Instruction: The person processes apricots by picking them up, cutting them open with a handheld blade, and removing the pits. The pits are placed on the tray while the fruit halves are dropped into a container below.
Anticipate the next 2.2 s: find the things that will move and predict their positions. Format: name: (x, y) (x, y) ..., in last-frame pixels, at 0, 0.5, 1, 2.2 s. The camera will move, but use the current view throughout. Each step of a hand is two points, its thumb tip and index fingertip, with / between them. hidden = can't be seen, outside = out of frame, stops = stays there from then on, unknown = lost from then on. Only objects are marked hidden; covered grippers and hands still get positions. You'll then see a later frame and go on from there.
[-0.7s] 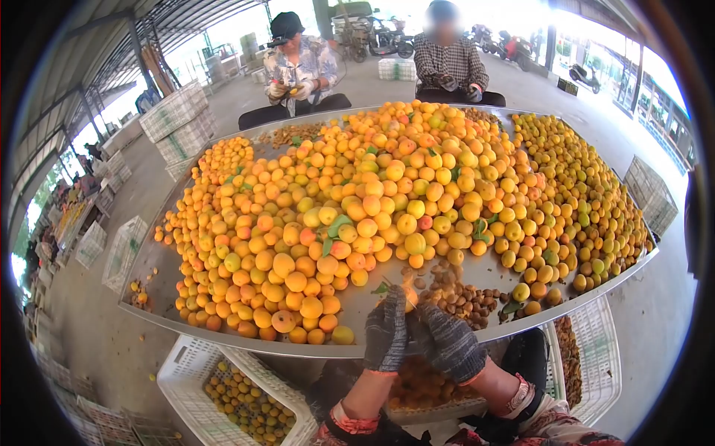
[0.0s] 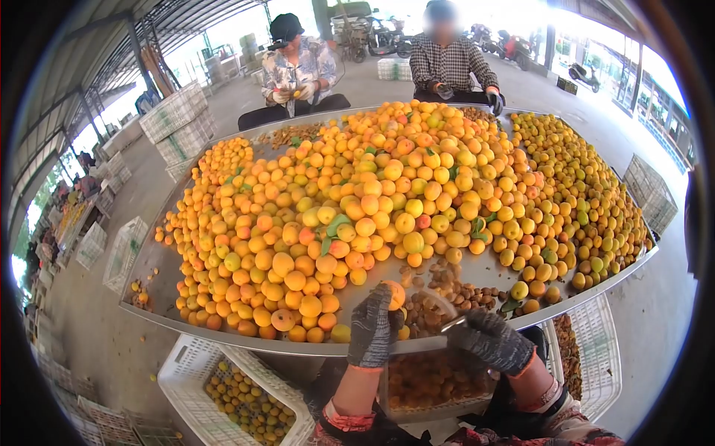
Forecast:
curved metal blade: (445, 310) (472, 271) (483, 285) (407, 303)
orange apricot: (392, 295) (434, 309) (447, 324) hidden
left hand: (391, 295)/(399, 294) (414, 332)/(420, 311) (429, 337)/(435, 327) (395, 300)/(408, 302)
right hand: (460, 329)/(451, 315) (441, 327)/(435, 299) (474, 320)/(463, 305) (412, 335)/(411, 300)

